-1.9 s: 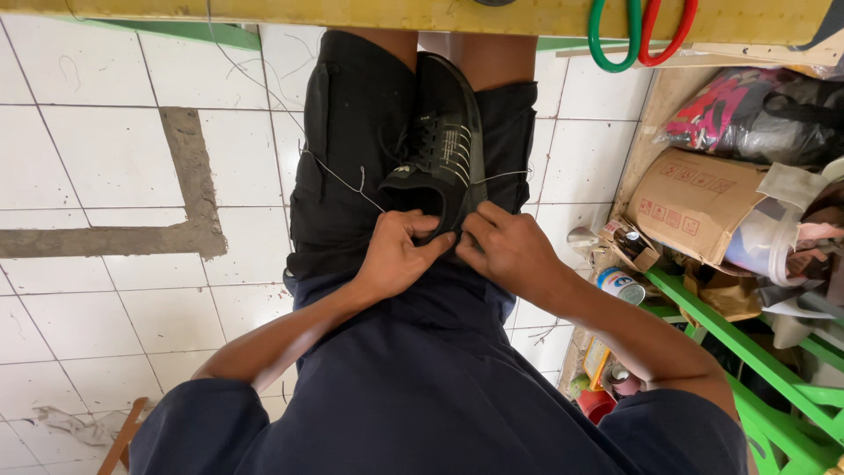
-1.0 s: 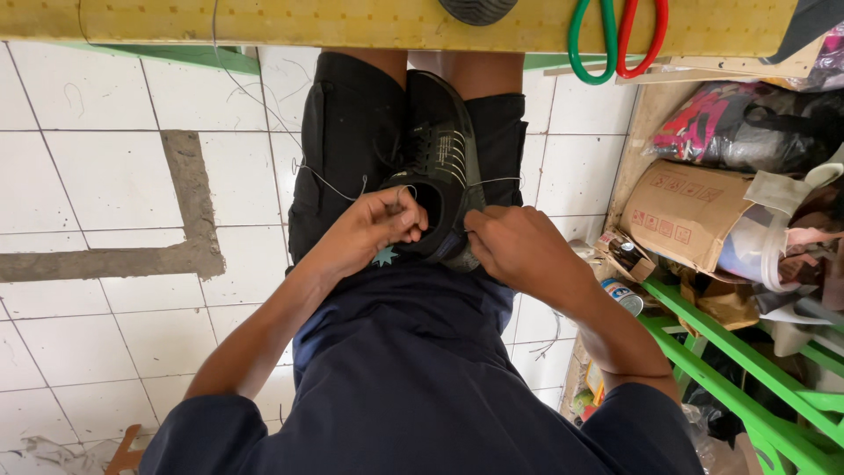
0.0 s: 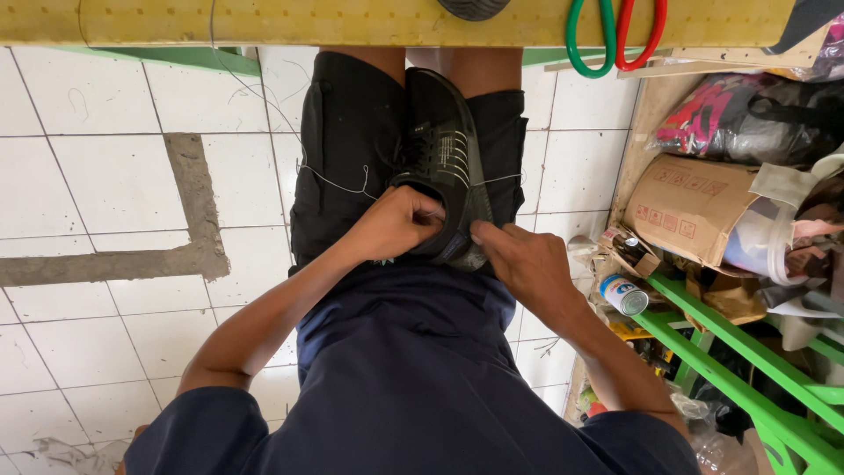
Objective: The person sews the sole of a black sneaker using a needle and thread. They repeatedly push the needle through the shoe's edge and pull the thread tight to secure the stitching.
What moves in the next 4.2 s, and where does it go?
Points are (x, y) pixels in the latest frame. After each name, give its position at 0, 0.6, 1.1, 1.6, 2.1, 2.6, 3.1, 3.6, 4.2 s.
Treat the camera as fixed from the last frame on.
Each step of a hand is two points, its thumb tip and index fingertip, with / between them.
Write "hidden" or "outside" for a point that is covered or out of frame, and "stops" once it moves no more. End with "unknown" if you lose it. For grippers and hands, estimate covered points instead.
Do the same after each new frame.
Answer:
black sneaker with white stripes: (440, 161) (444, 160) (447, 165) (461, 160) (459, 161) (445, 163) stops
stitching awl needle: hidden (476, 234) (489, 228) (512, 233) (533, 243) hidden hidden hidden hidden
white sewing thread: (356, 190) (361, 188) (363, 192) (375, 197) (376, 196) (367, 194) (371, 190) (375, 188) (371, 194)
left hand: (439, 226)/(457, 225) (439, 220)/(428, 232) (437, 215)/(440, 227) (464, 215)/(460, 233) (462, 218)/(456, 239) (429, 215)/(433, 237) (430, 211)/(419, 240) (431, 209)/(414, 238) (399, 202)/(383, 241)
right hand: (484, 235)/(478, 238) (491, 236)/(484, 243) (521, 243)/(518, 209) (561, 229)/(542, 218) (516, 228)/(503, 218) (553, 197)/(549, 195) (500, 233)/(499, 192) (469, 272)/(480, 210) (454, 258)/(482, 233)

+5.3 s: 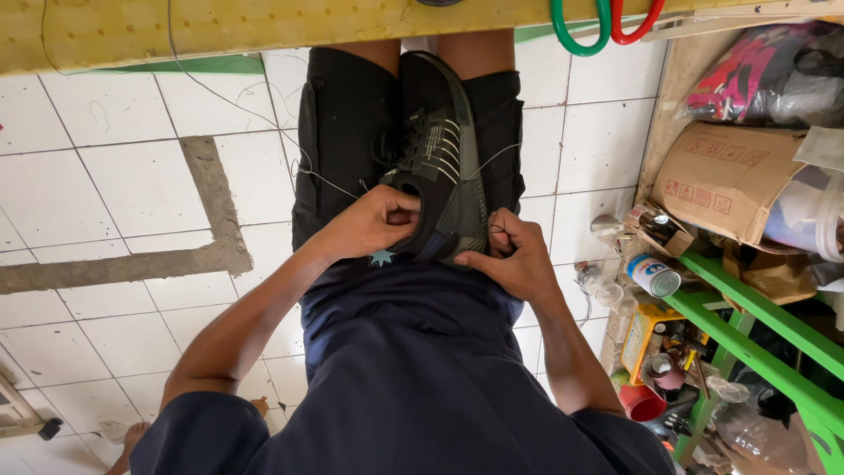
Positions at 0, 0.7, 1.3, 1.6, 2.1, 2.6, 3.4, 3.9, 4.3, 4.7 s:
stitching awl needle: hidden hidden (536, 219) (483, 262) (477, 248) (475, 247) (466, 236) (430, 228) (450, 228) (468, 228)
white sewing thread: (351, 194) (352, 198) (348, 201) (348, 201) (348, 201) (348, 201) (348, 201) (324, 193) (340, 196) (339, 196)
left hand: (418, 227)/(445, 212) (401, 230)/(430, 231) (430, 236)/(442, 231) (425, 237)/(438, 234) (423, 238)/(433, 238) (429, 239)/(439, 240) (415, 229)/(425, 251) (397, 209)/(398, 219) (435, 226)/(447, 222) (431, 228)/(448, 223)
right hand: (459, 256)/(505, 251) (452, 254)/(486, 247) (517, 204)/(532, 201) (465, 264)/(457, 246) (456, 241)/(451, 232) (456, 240)/(452, 239) (458, 237)/(456, 238) (479, 232)/(474, 238) (475, 238)/(469, 239) (471, 235)/(468, 238)

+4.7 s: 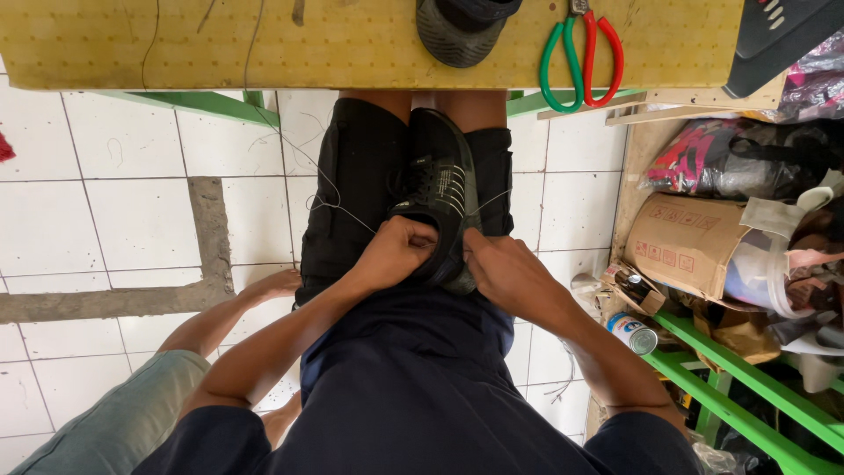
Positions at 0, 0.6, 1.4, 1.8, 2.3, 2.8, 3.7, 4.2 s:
stitching awl needle: (471, 247) (500, 248) (487, 264) hidden hidden hidden hidden hidden
white sewing thread: (356, 219) (357, 220) (359, 208) (360, 210) (362, 213) (357, 215) (357, 210) (393, 244)
left hand: (436, 251)/(451, 247) (424, 245)/(438, 248) (430, 238)/(424, 252) (430, 232)/(425, 252) (429, 233)/(428, 253) (422, 230)/(408, 255) (417, 235)/(407, 259) (333, 215)/(338, 236)
right hand: (474, 254)/(470, 258) (514, 250)/(505, 251) (509, 264)/(489, 242) (497, 244)/(485, 238) (470, 236)/(447, 237) (552, 213)/(550, 213) (458, 300)/(459, 240) (450, 283)/(483, 251)

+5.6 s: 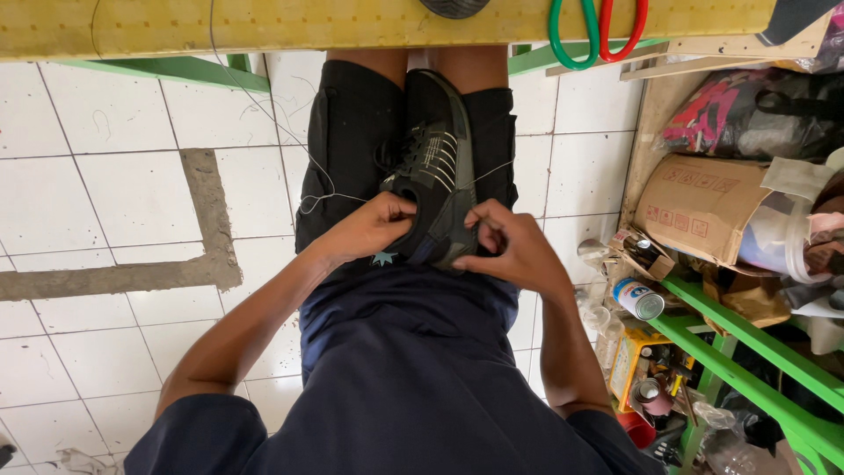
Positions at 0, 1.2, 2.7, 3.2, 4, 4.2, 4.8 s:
stitching awl needle: hidden (483, 248) (479, 229) hidden hidden hidden (485, 237)
white sewing thread: (346, 197) (351, 198) (331, 187) (339, 201) (346, 198) stops
left hand: (415, 227)/(437, 233) (442, 247)/(451, 233) (404, 209)/(432, 198) (425, 218)/(422, 232) (432, 225)/(443, 225) (436, 227)/(450, 230) (436, 227)/(435, 235)
right hand: (457, 264)/(470, 227) (470, 242)/(459, 236) (477, 230)/(474, 237) (480, 234)/(482, 242) (479, 236)/(478, 239) (487, 237)/(482, 240) (507, 238)/(501, 252)

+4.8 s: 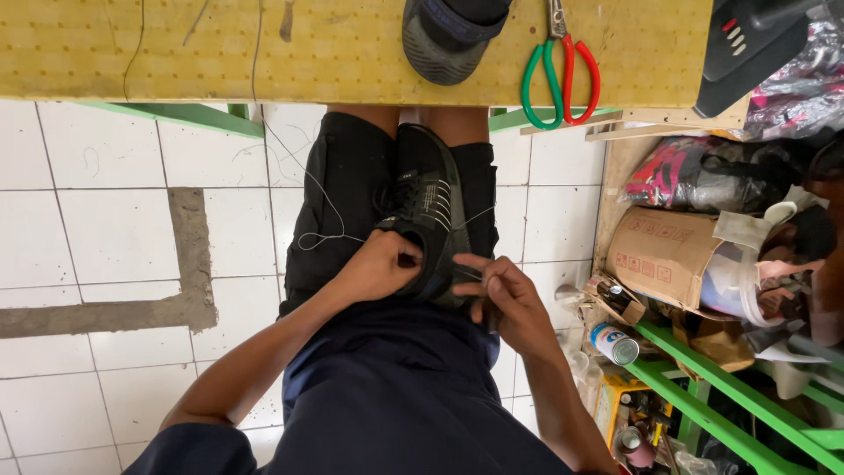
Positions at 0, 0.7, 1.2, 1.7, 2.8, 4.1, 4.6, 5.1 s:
stitching awl needle: (470, 274) hidden hidden hidden hidden hidden (526, 265) (474, 287)
white sewing thread: (344, 236) (343, 236) (343, 237) (341, 236) (359, 251) (352, 240) stops
left hand: (423, 266)/(423, 273) (410, 255)/(402, 278) (411, 258)/(401, 278) (411, 254)/(392, 282) (328, 234)/(340, 251) (415, 262)/(431, 277) (432, 283)/(436, 276) (431, 282)/(435, 273)
right hand: (490, 276)/(485, 289) (486, 269)/(473, 262) (467, 264)/(467, 264) (531, 275)/(524, 257) (442, 295)/(478, 265) (457, 299)/(475, 280) (521, 254)/(514, 236) (463, 282)/(451, 276)

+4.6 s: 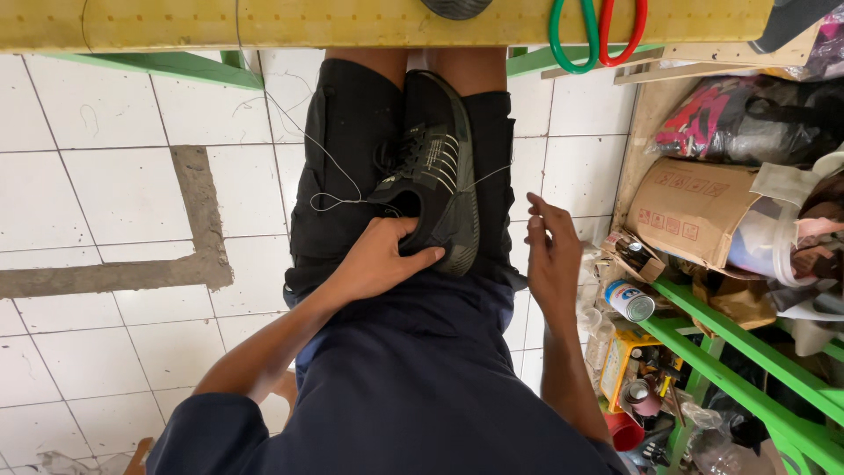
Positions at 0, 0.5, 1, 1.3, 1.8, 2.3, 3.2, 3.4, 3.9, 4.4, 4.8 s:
stitching awl needle: (543, 227) (486, 253) (485, 252) (480, 249) (462, 243) (480, 239) hidden hidden hidden hidden hidden
left hand: (440, 249)/(445, 241) (440, 248)/(444, 237) (439, 249)/(439, 250) (445, 248)/(438, 259) (443, 251)/(421, 268) (400, 221)/(411, 223) (446, 230)/(458, 234) (443, 230)/(457, 231) (438, 231)/(459, 241) (473, 260)/(458, 258) (464, 246)/(453, 245)
right hand: (538, 216)/(531, 196) (475, 248)/(461, 241) (475, 248)/(462, 243) (469, 245)/(466, 248) (457, 243)/(467, 250) (474, 241)/(476, 248) (479, 242)/(469, 235) (482, 246)/(475, 242) (495, 245)/(480, 239) (491, 245)/(477, 239) (488, 247)/(478, 242)

